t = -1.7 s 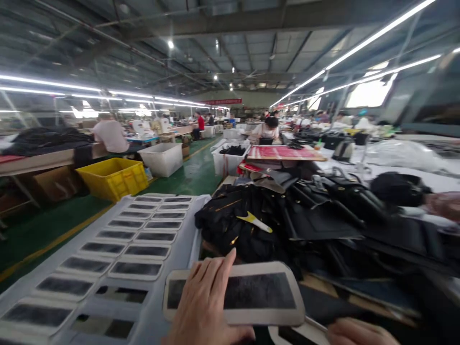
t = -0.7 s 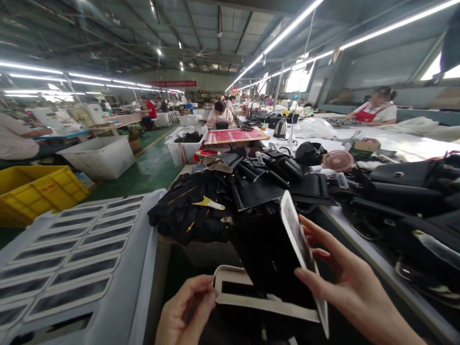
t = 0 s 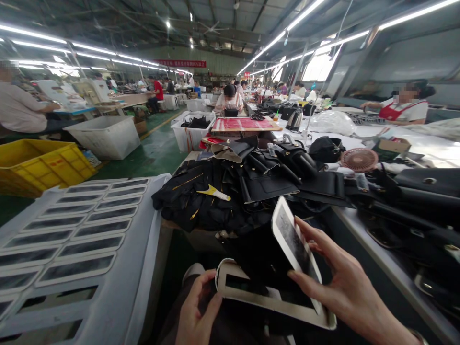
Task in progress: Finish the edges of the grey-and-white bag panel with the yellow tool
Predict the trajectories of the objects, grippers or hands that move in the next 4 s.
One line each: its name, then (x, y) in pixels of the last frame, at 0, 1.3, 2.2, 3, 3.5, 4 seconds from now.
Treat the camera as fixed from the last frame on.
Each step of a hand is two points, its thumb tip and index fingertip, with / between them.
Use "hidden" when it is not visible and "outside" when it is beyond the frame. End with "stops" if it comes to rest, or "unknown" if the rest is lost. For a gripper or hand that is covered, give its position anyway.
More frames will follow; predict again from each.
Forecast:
grey-and-white bag panel: (296, 250) (260, 286) (260, 283) (270, 288) (266, 285) (269, 283)
black bag with white rim: (262, 286) (246, 316) (245, 317) (261, 312) (269, 297) (272, 295)
left hand: (219, 290)/(215, 275) (218, 288)/(215, 277) (219, 288)/(217, 274) (223, 271)/(221, 260) (301, 322)/(318, 317) (310, 318)/(318, 315)
right hand: (293, 263)/(296, 222) (268, 311)/(242, 272) (262, 287)/(246, 267) (313, 271)/(309, 261) unknown

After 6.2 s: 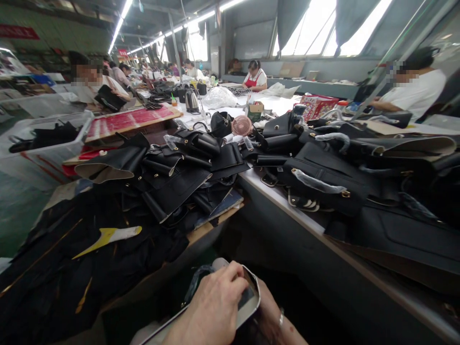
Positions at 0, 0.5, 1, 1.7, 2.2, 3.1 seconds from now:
grey-and-white bag panel: (201, 321) (198, 323) (214, 318) (211, 312) (218, 309) (218, 303)
black bag with white rim: (241, 336) (239, 332) (248, 329) (248, 323) (250, 319) (252, 312)
left hand: (235, 298)/(249, 298) (232, 312)/(247, 299) (229, 306)/(238, 306) (237, 267)/(250, 273) (236, 267)/(250, 272) (236, 272)/(251, 275)
right hand: (244, 269)/(242, 284) (248, 281)/(248, 284) (260, 287)/(256, 297) (247, 282)/(247, 294) (251, 286)/(245, 285) (239, 275)/(238, 283)

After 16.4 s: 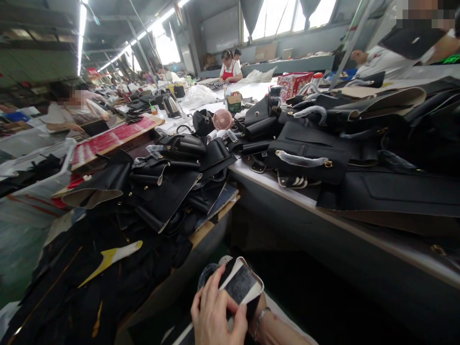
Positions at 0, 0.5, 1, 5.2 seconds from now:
grey-and-white bag panel: (219, 307) (208, 318) (202, 337) (216, 313)
black bag with white rim: (243, 324) (245, 339) outside (241, 319)
left hand: (233, 305)/(234, 314) (231, 306)/(236, 311) (231, 310)/(235, 312) (186, 277)/(192, 282)

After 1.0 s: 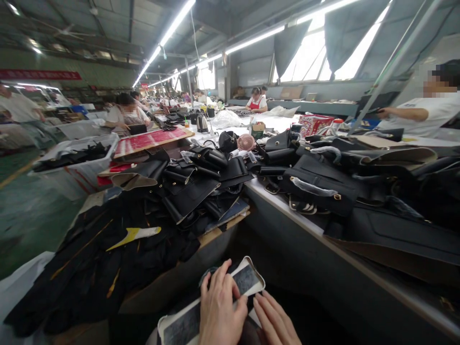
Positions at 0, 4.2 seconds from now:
grey-and-white bag panel: (211, 307) (228, 285)
black bag with white rim: (243, 335) (243, 304)
left hand: (235, 296)/(238, 299) (209, 251)/(209, 261)

